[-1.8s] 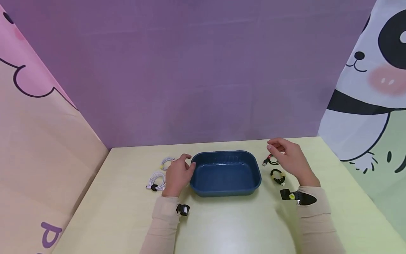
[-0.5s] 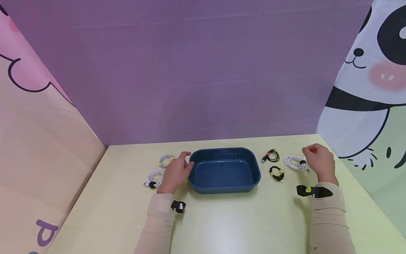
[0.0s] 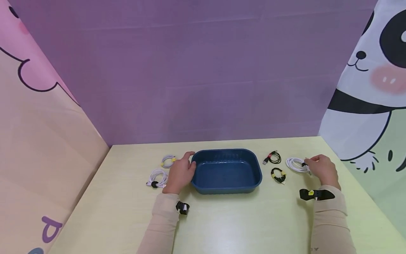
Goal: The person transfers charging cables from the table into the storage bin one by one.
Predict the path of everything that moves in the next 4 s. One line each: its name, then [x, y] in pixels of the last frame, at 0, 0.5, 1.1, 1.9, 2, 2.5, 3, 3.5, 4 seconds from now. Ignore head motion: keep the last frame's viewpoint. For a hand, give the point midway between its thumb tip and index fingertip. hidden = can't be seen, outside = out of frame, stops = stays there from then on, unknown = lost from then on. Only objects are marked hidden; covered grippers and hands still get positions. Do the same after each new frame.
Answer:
coiled white cable with black strap: [298, 165] [297, 165] [297, 165] [297, 162] [297, 162] [299, 158] [298, 155] [296, 151] [295, 148]
right hand: [300, 160] [297, 166] [298, 166] [297, 162] [297, 162] [298, 157] [297, 153] [295, 149] [293, 147]

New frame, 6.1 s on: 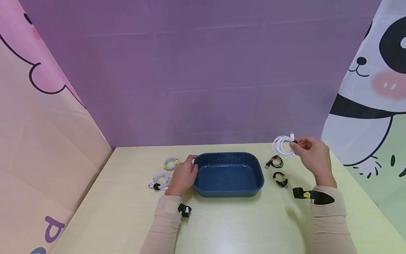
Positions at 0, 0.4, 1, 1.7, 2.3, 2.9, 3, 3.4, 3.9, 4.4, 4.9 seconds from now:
coiled white cable with black strap: [284, 145] [281, 145] [277, 146] [273, 149] [269, 150] [262, 153] [259, 155] [254, 157] [248, 161] [246, 165] [244, 169]
right hand: [284, 143] [280, 143] [277, 144] [272, 144] [267, 145] [261, 148] [258, 148] [251, 151] [246, 155] [242, 158] [240, 162]

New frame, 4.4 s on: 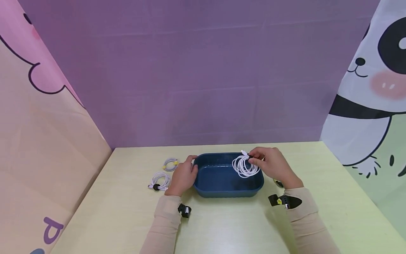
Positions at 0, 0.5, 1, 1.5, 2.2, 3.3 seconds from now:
coiled white cable with black strap: [246, 165] [244, 169] [244, 174] [243, 177] [242, 179] [243, 182]
right hand: [242, 159] [240, 162] [239, 166] [238, 169] [236, 172] [237, 175]

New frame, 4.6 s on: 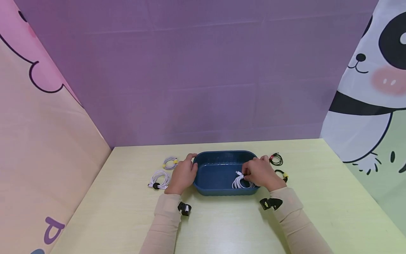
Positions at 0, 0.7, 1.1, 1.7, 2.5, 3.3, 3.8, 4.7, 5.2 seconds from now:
right hand: [237, 176] [237, 175] [237, 172] [246, 156] [266, 158] [269, 161] [271, 164] stops

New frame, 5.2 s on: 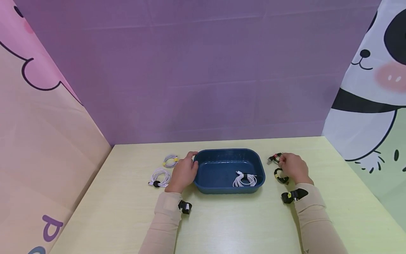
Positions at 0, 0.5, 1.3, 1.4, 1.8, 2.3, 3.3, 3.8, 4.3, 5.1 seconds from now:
coiled black cable with red tie: [276, 158] [276, 155] [275, 150] [275, 150] [274, 148] [273, 145] [269, 144] [267, 144] [262, 144] [257, 146]
right hand: [273, 163] [272, 160] [272, 155] [271, 155] [270, 152] [270, 150] [267, 149] [264, 148] [260, 148] [255, 150]

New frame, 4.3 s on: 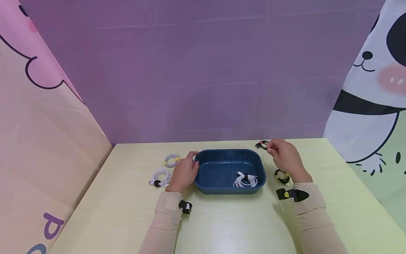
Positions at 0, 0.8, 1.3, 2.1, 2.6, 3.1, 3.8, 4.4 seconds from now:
coiled black cable with red tie: [263, 145] [257, 147] [255, 148] [250, 150] [248, 153] [245, 157] [244, 160] [242, 164]
right hand: [261, 149] [255, 151] [253, 152] [248, 154] [245, 156] [243, 159] [241, 161] [241, 164]

